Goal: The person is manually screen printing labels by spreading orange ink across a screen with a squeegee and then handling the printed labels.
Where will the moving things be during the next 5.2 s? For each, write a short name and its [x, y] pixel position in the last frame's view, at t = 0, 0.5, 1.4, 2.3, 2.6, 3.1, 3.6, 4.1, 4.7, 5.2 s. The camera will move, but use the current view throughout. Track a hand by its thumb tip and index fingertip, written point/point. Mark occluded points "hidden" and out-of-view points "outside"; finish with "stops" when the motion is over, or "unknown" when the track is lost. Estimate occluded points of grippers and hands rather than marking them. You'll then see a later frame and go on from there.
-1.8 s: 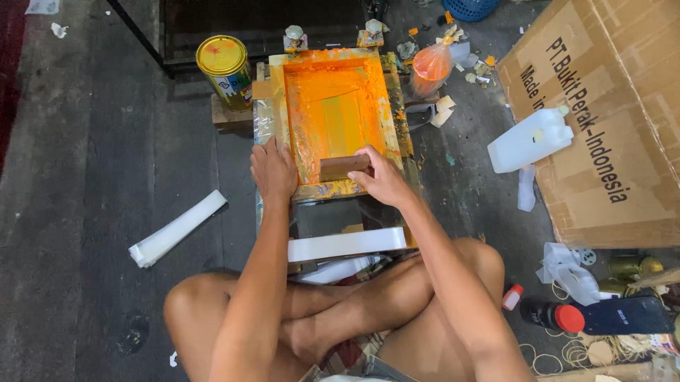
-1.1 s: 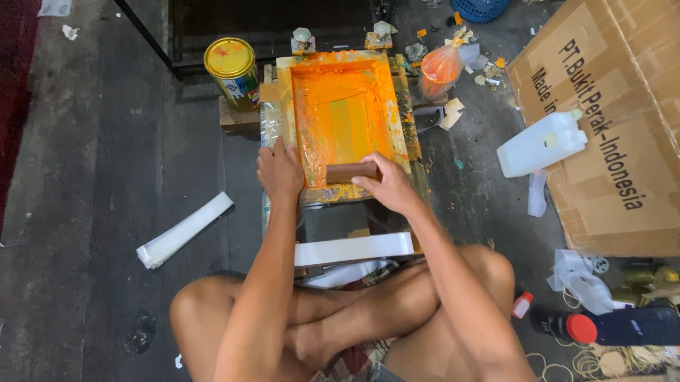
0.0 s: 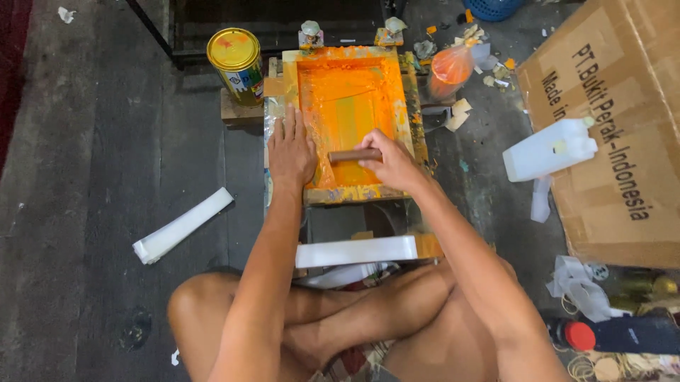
brown wooden squeegee: [354, 156] [359, 165] [354, 96] [360, 179] [358, 173] [356, 163] [352, 100] [353, 144] [356, 170] [356, 157]
left hand: [308, 136]/[299, 111] [316, 166]/[305, 139] [312, 134]/[304, 110] [315, 159]/[302, 134] [313, 167]/[301, 142] [311, 158]/[301, 132] [310, 130]/[296, 103] [308, 127]/[298, 101] [312, 165]/[300, 138] [312, 161]/[301, 134]
right hand: [360, 163]/[365, 150] [368, 173]/[366, 158] [357, 105]/[362, 91] [369, 188]/[367, 172] [368, 179]/[365, 166] [365, 172]/[363, 156] [361, 110]/[361, 96] [367, 151]/[352, 138] [367, 178]/[361, 163] [370, 167]/[362, 143]

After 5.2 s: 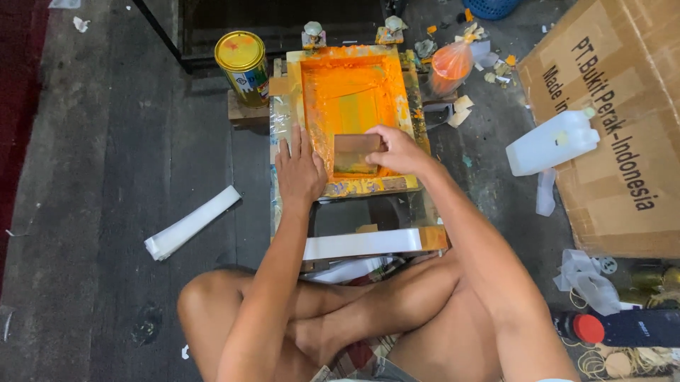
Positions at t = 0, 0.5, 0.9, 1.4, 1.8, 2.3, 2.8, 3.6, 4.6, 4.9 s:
brown wooden squeegee: [357, 152] [349, 93] [354, 129] [363, 175] [357, 155] [354, 97] [359, 138] [364, 162] [388, 165] [376, 159]
left hand: [315, 156]/[305, 132] [315, 143]/[303, 115] [315, 138]/[306, 113] [315, 149]/[303, 126] [317, 148]/[304, 124] [317, 137]/[305, 113] [317, 136]/[309, 115] [320, 155]/[311, 133] [325, 144]/[317, 119] [322, 151]/[311, 123]
right hand: [370, 161]/[363, 139] [363, 110]/[363, 92] [368, 144]/[366, 132] [374, 178]/[371, 161] [368, 166]/[365, 144] [367, 116]/[368, 97] [366, 151]/[367, 137] [368, 169]/[365, 146] [382, 178]/[375, 166] [378, 169]/[370, 150]

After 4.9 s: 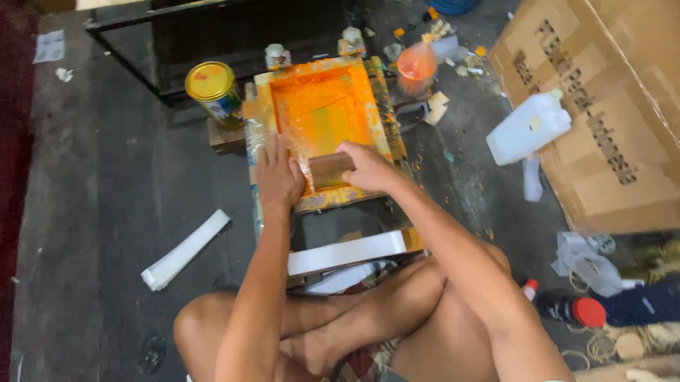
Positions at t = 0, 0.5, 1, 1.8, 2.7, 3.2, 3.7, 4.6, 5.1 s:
brown wooden squeegee: [330, 168] [329, 122] [331, 174] [380, 148] stops
wooden screen printing frame with orange ink: [322, 129] [322, 129] [322, 129] [327, 134] [325, 111] [334, 97] [323, 125] stops
translucent white label strip: hidden hidden hidden hidden [336, 183] [337, 194] [333, 197] [186, 239] [164, 236]
left hand: [293, 163]/[281, 137] [290, 162]/[281, 137] [287, 165]/[275, 140] [294, 193]/[272, 170] [288, 161]/[230, 136] [291, 151]/[233, 118] [299, 208]/[264, 177] [176, 268]/[183, 264] [131, 258]/[114, 256]
right hand: [346, 176]/[337, 158] [335, 129]/[328, 112] [340, 179]/[331, 167] [377, 162]/[394, 144] [351, 223]/[347, 213] [376, 216]/[370, 210] [383, 182]/[377, 174] [167, 231]/[180, 217] [188, 208]/[194, 201]

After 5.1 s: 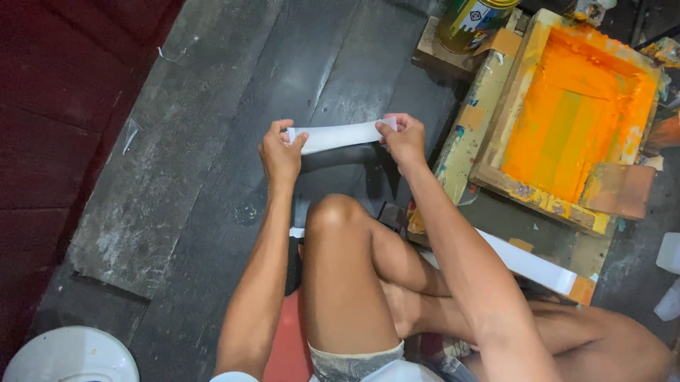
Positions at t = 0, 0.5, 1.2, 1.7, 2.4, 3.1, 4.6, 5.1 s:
wooden screen printing frame with orange ink: [569, 122] [569, 122] [569, 122] [569, 122] [569, 122] [569, 122] [636, 121] [665, 112]
translucent white label strip: hidden hidden hidden [542, 281] [601, 304] [668, 283] [573, 223] [588, 191]
left hand: [305, 137]/[292, 124] [311, 135]/[277, 118] [519, 263]/[523, 254] [513, 269]/[515, 262] [568, 285]/[575, 284] [552, 279]/[554, 250] [591, 150]/[571, 130] [622, 134]/[594, 112]
right hand: [378, 123]/[385, 119] [394, 121]/[406, 112] [584, 272]/[590, 260] [551, 290]/[568, 272] [624, 313]/[633, 303] outside [581, 269]/[582, 255] [543, 236]/[548, 213]

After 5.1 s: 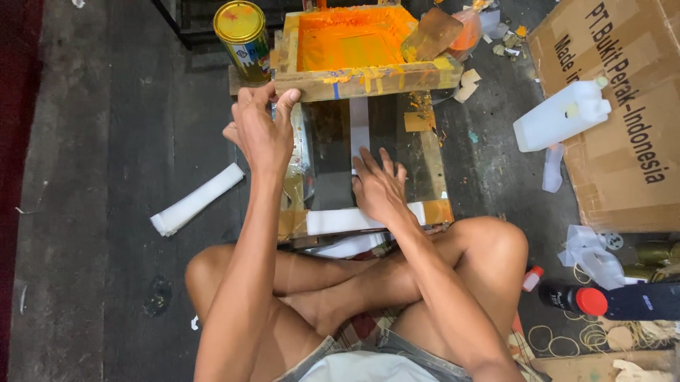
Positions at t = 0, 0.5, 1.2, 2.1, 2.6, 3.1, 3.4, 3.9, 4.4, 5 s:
brown wooden squeegee: [432, 35] [432, 35] [432, 35] [432, 35] [432, 35] [432, 35] [432, 35] [432, 35] [432, 35] [406, 99]
wooden screen printing frame with orange ink: [359, 49] [358, 48] [357, 50] [355, 58] [351, 91] stops
left hand: [299, 88]/[279, 82] [296, 84]/[278, 79] [294, 85]/[278, 83] [298, 109]/[282, 102] [311, 173]/[293, 161] [311, 177]/[304, 169] [319, 164]/[314, 159] [325, 220]/[315, 193] [326, 234]/[323, 203] [306, 125]/[296, 123]
right hand: [356, 180]/[355, 161] [361, 174]/[358, 156] [359, 184]/[357, 164] [372, 192]/[363, 181] [381, 213]/[372, 205] [383, 188]/[373, 178] [365, 188]/[359, 176] [390, 199]/[376, 184] [398, 230]/[390, 207] [402, 121]/[417, 116]

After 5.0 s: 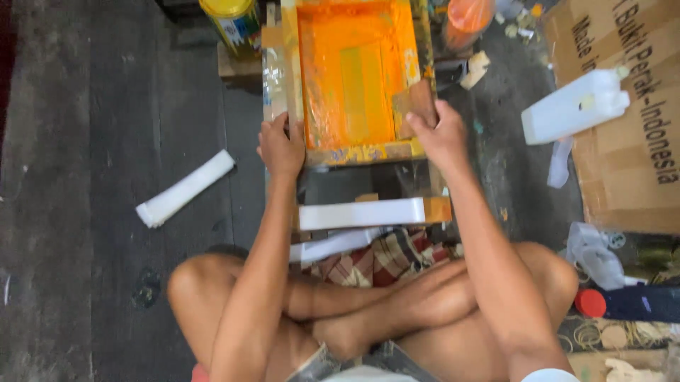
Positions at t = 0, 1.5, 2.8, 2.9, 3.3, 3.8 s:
brown wooden squeegee: [414, 108] [356, 133] [356, 141] [358, 145] [353, 104] [353, 82]
left hand: [299, 120]/[289, 117] [301, 97]/[281, 95] [300, 100]/[283, 99] [300, 100]/[283, 99] [297, 98]/[284, 94] [293, 90]/[285, 89]
right hand: [404, 117]/[421, 110] [354, 138]/[364, 111] [363, 147]/[363, 125] [367, 151]/[364, 128] [362, 113]/[361, 85] [360, 94]/[366, 77]

